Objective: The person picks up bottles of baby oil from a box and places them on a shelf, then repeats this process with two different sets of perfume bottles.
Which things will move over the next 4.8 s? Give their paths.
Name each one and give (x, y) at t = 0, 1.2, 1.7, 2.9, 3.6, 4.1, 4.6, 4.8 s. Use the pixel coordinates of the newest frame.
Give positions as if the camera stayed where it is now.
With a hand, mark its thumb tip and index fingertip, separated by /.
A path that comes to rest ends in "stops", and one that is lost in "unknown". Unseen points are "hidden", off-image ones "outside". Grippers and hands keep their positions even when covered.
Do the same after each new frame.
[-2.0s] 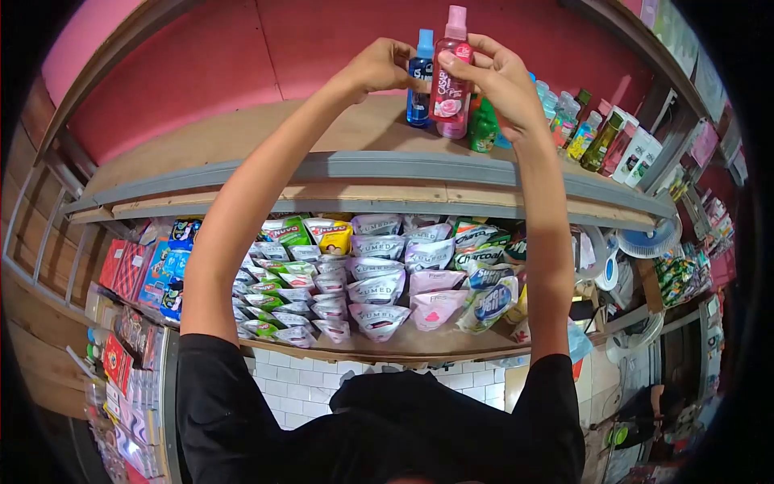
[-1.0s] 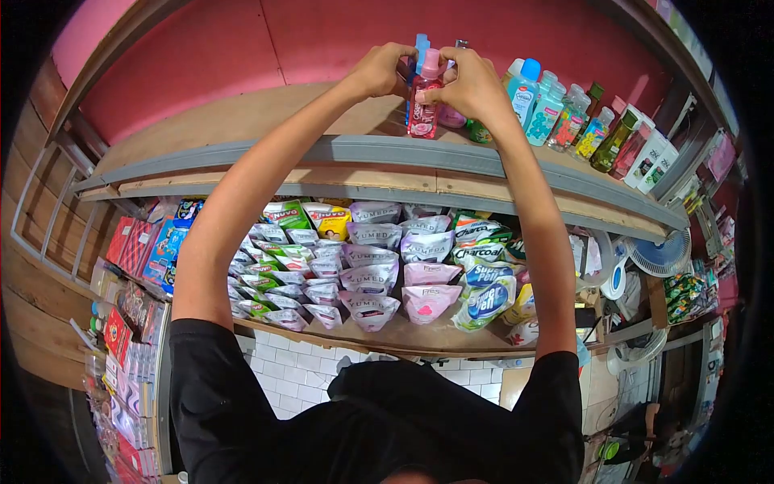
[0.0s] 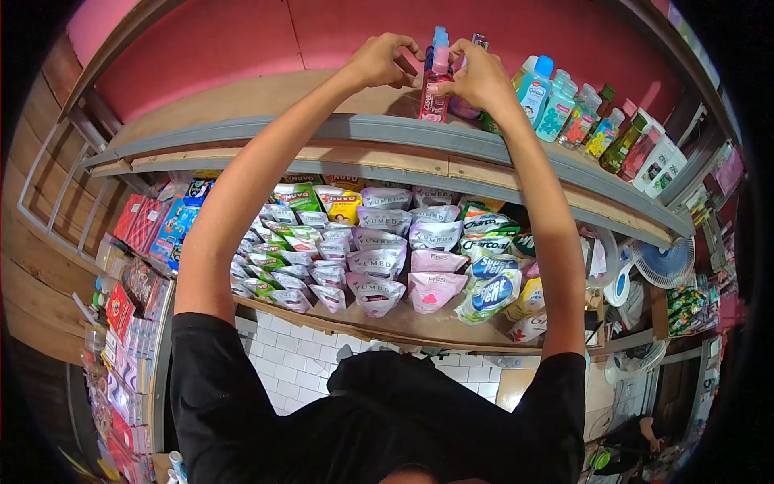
left hand: (414, 81)/(417, 61) (325, 342)/(320, 353) (305, 414)/(308, 426) (305, 464)/(315, 462) (347, 462)/(355, 454) outside outside outside
right hand: (433, 93)/(451, 60) (319, 325)/(329, 327) (398, 373)/(405, 378) (280, 371)/(283, 369) (265, 425)/(267, 424) outside outside outside

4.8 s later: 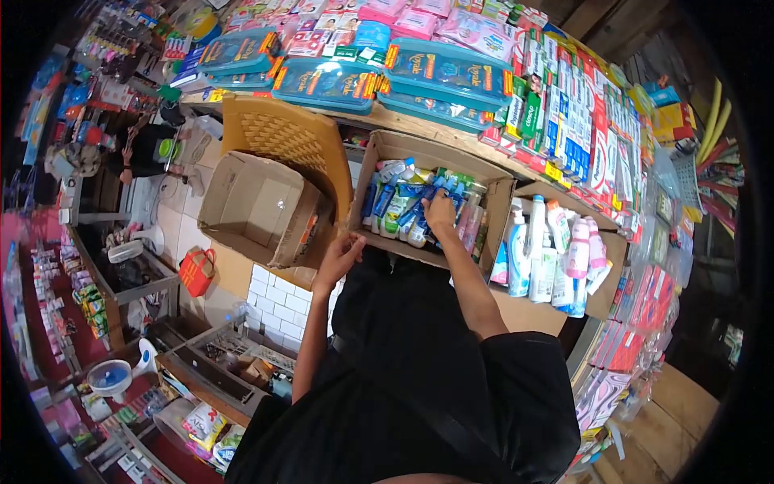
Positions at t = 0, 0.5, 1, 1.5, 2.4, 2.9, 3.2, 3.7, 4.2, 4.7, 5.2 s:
blue spray bottle with black label: (421, 223) (428, 217) (402, 208) (390, 216) (414, 225) (424, 237) (414, 254) (411, 333) (396, 429) (351, 475) outside
bright blue spray bottle: (451, 205) (451, 205) (451, 205) (439, 222) (429, 233) (437, 241) (430, 257) (415, 325) (392, 393) (352, 435) (326, 459)
left hand: (363, 239)/(364, 243) (386, 218)/(387, 217) (399, 205)/(401, 201) (387, 208)/(396, 209) (397, 199)/(422, 212) (405, 204)/(435, 222) (404, 216)/(429, 241) (423, 299)/(427, 324) (419, 412)/(407, 418) (372, 467)/(360, 464) outside
right hand: (423, 201)/(440, 197) (424, 207)/(449, 197) (409, 220)/(420, 214) (442, 211)/(460, 197) (452, 228)/(442, 220) (464, 246)/(451, 237) (453, 271)/(441, 257) (430, 359)/(429, 343) (391, 438)/(397, 427) (341, 476)/(348, 468) outside

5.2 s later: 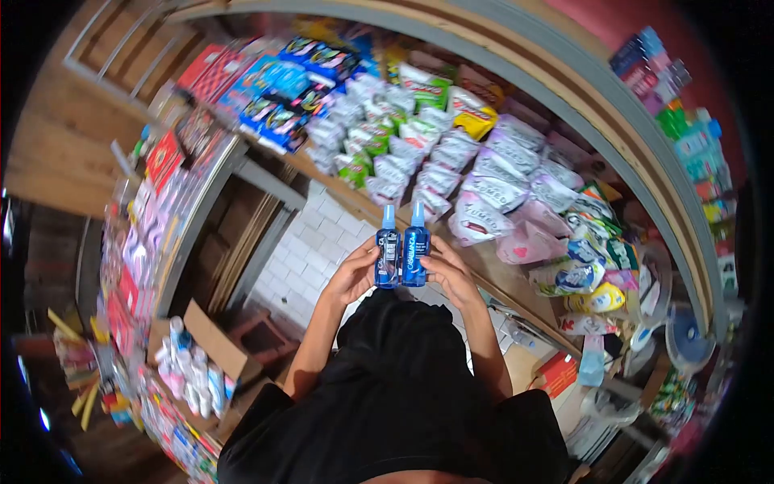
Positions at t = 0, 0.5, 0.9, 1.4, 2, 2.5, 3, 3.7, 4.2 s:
blue spray bottle with black label: (387, 253) (489, 143) (618, 34) outside (601, 1) hidden hidden hidden hidden
bright blue spray bottle: (415, 250) (520, 168) (638, 69) (633, 14) (612, 18) (603, 26) (602, 35) stops
left hand: (375, 244)/(393, 234) (492, 151)/(503, 113) (636, 32)/(624, 11) outside (612, 13)/(618, 9) (601, 20)/(611, 17) (595, 22)/(609, 16) (588, 21)/(604, 15) (589, 20)/(605, 13)
right hand: (424, 259)/(418, 239) (527, 175)/(541, 136) (674, 62)/(665, 44) unknown

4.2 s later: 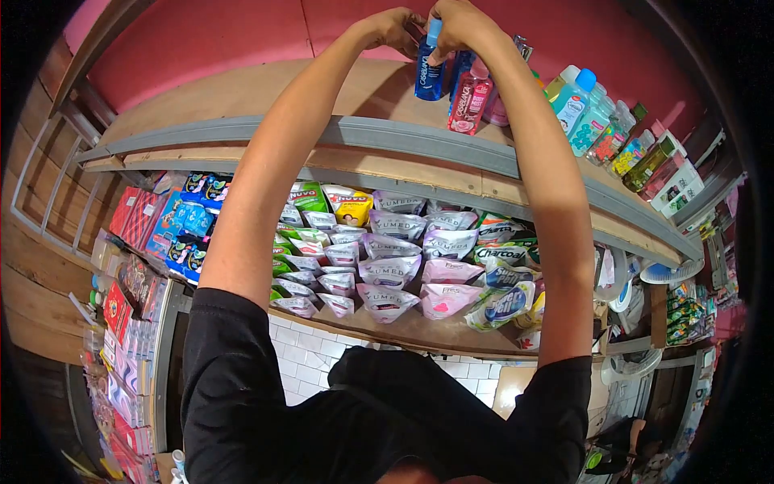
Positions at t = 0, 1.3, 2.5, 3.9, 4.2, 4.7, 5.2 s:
left hand: (414, 57)/(431, 36) (297, 340)/(298, 351) outside outside outside outside outside
right hand: (440, 48)/(439, 30) (292, 338)/(297, 336) (285, 413)/(288, 405) outside outside outside outside

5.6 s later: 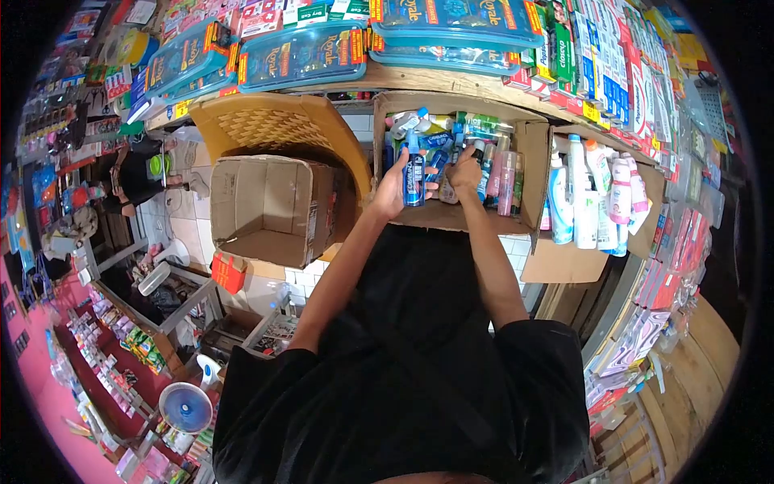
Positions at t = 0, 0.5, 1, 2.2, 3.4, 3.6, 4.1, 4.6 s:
dark blue Casablanca spray bottle: (414, 174) (441, 205) (468, 309) (417, 440) outside outside outside outside
dark blue body mist bottle: (452, 179) (477, 214) (479, 329) (398, 446) outside stops
left hand: (401, 149)/(426, 153) (446, 182)/(468, 191) (489, 312)/(494, 316) (419, 458)/(413, 451) outside outside outside outside
right hand: (446, 165)/(469, 152) (472, 220)/(490, 204) (476, 341)/(496, 331) (399, 457)/(399, 456) outside outside outside outside

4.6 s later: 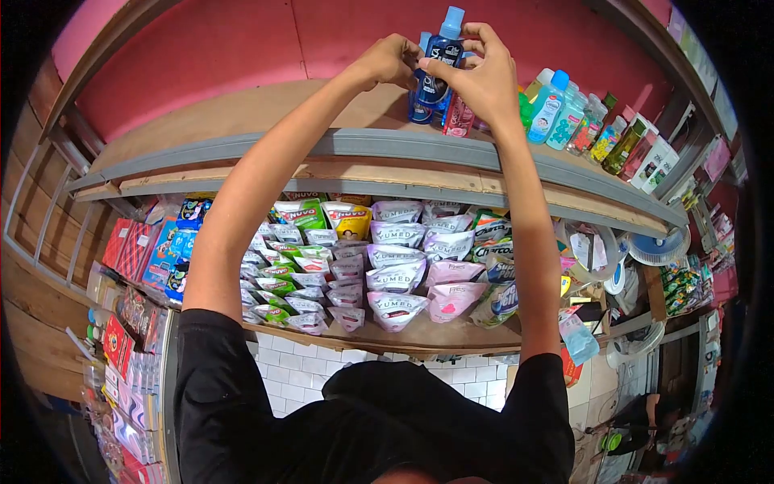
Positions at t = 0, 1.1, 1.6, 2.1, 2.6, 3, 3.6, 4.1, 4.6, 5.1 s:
dark blue body mist bottle: (439, 67) (433, 83) (426, 97) (427, 99) (425, 97) (425, 97) (425, 97) hidden hidden hidden
left hand: (415, 85)/(424, 69) (395, 72)/(408, 54) (414, 93)/(412, 77) (416, 97)/(412, 78) (408, 92)/(406, 73) (362, 147)/(359, 135) (311, 403)/(313, 404) (314, 444)/(316, 444) (323, 482)/(323, 483) (348, 476)/(353, 474)
right hand: (429, 63)/(461, 33) (422, 73)/(446, 27) (420, 72)/(434, 47) (423, 78)/(438, 55) (433, 67)/(451, 40) (485, 141)/(490, 129) (363, 371)/(367, 375) (441, 389)/(441, 388) (354, 369)/(360, 367) (292, 384)/(294, 381)

